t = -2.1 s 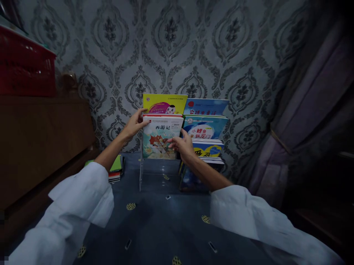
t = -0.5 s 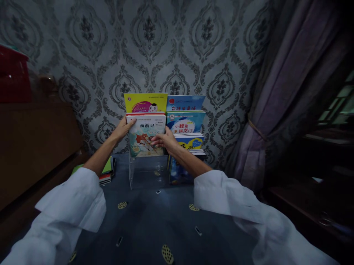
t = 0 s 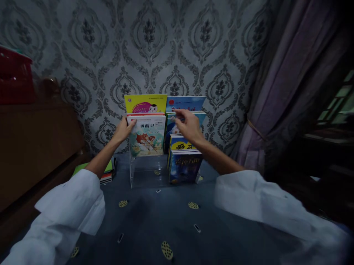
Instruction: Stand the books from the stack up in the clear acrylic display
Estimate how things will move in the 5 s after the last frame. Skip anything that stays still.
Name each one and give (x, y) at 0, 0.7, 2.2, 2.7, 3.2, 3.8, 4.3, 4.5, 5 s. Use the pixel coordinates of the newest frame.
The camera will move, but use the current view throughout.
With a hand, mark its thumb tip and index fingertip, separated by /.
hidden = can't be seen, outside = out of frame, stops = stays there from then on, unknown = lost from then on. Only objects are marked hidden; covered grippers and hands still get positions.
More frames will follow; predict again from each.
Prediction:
teal carp picture book: (199, 121) (186, 126) (188, 126) (189, 126) (188, 127) (188, 125) (185, 127) (186, 127) (183, 129)
left hand: (136, 120)/(132, 119) (170, 116)/(168, 115) (172, 117)/(171, 118) (172, 117)/(170, 119) (172, 117)/(171, 117) (171, 143)/(169, 132) (171, 143)/(166, 131) (170, 144)/(166, 132) (171, 145)/(166, 135)
right hand: (176, 120)/(172, 111) (197, 115)/(199, 113) (202, 114)/(202, 114) (195, 124)/(196, 123) (199, 121)/(201, 122) (197, 119)/(197, 108) (176, 116)/(178, 112) (175, 116)/(178, 112) (170, 117)/(170, 113)

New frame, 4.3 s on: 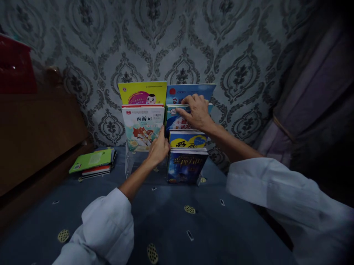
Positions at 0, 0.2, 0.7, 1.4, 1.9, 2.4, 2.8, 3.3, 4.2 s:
teal carp picture book: (182, 121) (183, 121) (180, 123) (201, 117) (180, 122) stops
green-backed paperback book: (92, 160) (92, 160) (92, 160) (92, 160) (92, 159) (91, 160) (94, 176) (92, 195) (94, 247)
left hand: (168, 140)/(164, 125) (168, 140)/(165, 127) (169, 142)/(165, 129) (134, 159)/(139, 155) (98, 168)/(97, 161) (91, 168)/(95, 166) (89, 188)/(94, 185) (84, 210)/(94, 203) outside/(96, 258)
right hand: (176, 108)/(180, 104) (175, 108)/(180, 104) (169, 110)/(170, 105) (160, 110)/(171, 102) (132, 171)/(132, 164) (123, 204)/(123, 202) (121, 208)/(122, 205) (113, 217)/(113, 209) (81, 221)/(83, 208)

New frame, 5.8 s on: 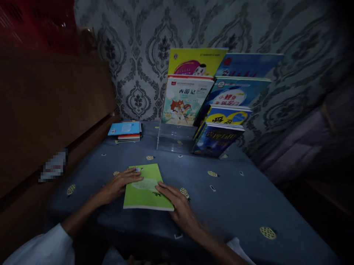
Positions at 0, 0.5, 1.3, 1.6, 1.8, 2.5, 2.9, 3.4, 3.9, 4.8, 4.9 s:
green-backed paperback book: (146, 187) (153, 185) (151, 187) (152, 188) (152, 188) (152, 177) (152, 175) stops
left hand: (132, 187)/(142, 178) (135, 183)/(149, 175) (154, 170)/(160, 165) (159, 170)/(167, 166) (158, 171)/(167, 166) (160, 172)/(169, 170) (162, 196)/(179, 192) (146, 170)/(152, 164) (136, 177)/(141, 169) (136, 214)/(148, 201) (138, 214)/(148, 202)
right hand: (166, 201)/(155, 185) (169, 179)/(159, 171) (162, 186)/(159, 173) (160, 191)/(158, 174) (162, 220)/(157, 182) (164, 198)/(166, 169) (165, 195)/(166, 169) (164, 196)/(162, 179) (164, 195)/(162, 181) (159, 211)/(154, 189) (164, 208)/(159, 188)

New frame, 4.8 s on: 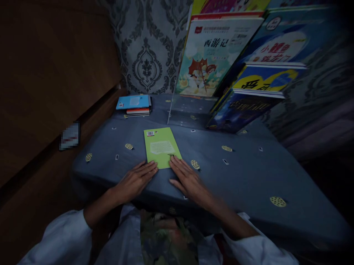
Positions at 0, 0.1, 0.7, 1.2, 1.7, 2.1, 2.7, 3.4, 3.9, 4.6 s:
green-backed paperback book: (162, 147) (162, 146) (163, 149) (160, 149) (163, 157) (166, 190) (169, 166) (169, 149) (179, 128) (205, 77)
left hand: (150, 179)/(161, 170) (151, 179)/(161, 170) (170, 140)/(173, 134) (155, 137)/(156, 130) (157, 145)/(156, 135) (159, 173)/(163, 155) (139, 152)/(162, 156) (162, 153)/(157, 137) (162, 132)/(164, 122) (183, 83)/(187, 65)
right hand: (170, 179)/(167, 160) (175, 176)/(171, 159) (176, 176)/(172, 159) (166, 160)/(163, 147) (163, 152)/(162, 140) (188, 237)/(175, 196) (188, 171)/(178, 164) (183, 154)/(187, 137) (193, 133)/(192, 125) (220, 79)/(220, 73)

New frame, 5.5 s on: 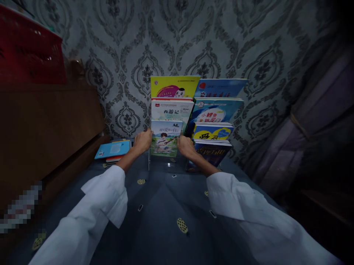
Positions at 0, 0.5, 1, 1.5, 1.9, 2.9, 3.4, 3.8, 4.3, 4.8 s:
blue-backed paperback book: (113, 149) (113, 149) (113, 149) (113, 150) (121, 177) (139, 224) (137, 225) (137, 228) (137, 226) (136, 223)
left hand: (152, 133)/(151, 134) (143, 150)/(142, 150) (123, 155)/(119, 151) (115, 157)/(117, 156) (118, 191)/(125, 185) (124, 249)/(140, 238) (126, 243)/(137, 211) (144, 208)/(147, 187) (153, 234)/(158, 205) outside/(173, 247)
right hand: (177, 140)/(177, 143) (178, 143)/(177, 145) (179, 147)/(177, 147) (180, 153)/(179, 148) (151, 187)/(144, 185) (133, 204)/(131, 190) (150, 226)/(144, 206) (151, 226)/(145, 208) (158, 215)/(157, 194) (161, 214)/(154, 198)

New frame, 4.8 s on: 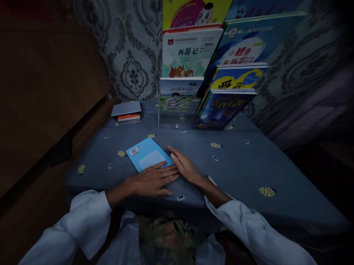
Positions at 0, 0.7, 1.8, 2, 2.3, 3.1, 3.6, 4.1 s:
blue-backed paperback book: (150, 160) (150, 162) (150, 165) (150, 164) (150, 163) (155, 180) (156, 164) (148, 134)
left hand: (172, 195)/(180, 176) (154, 197)/(160, 170) (135, 164)/(136, 151) (135, 164)/(136, 151) (135, 164)/(136, 152) (141, 200)/(149, 183) (135, 166)/(141, 162) (134, 140)/(138, 142)
right hand: (171, 156)/(165, 146) (164, 166)/(158, 156) (143, 153)/(141, 144) (149, 151)/(148, 142) (159, 166)/(156, 152) (176, 204)/(167, 188) (171, 173)/(167, 165) (162, 143)/(158, 141)

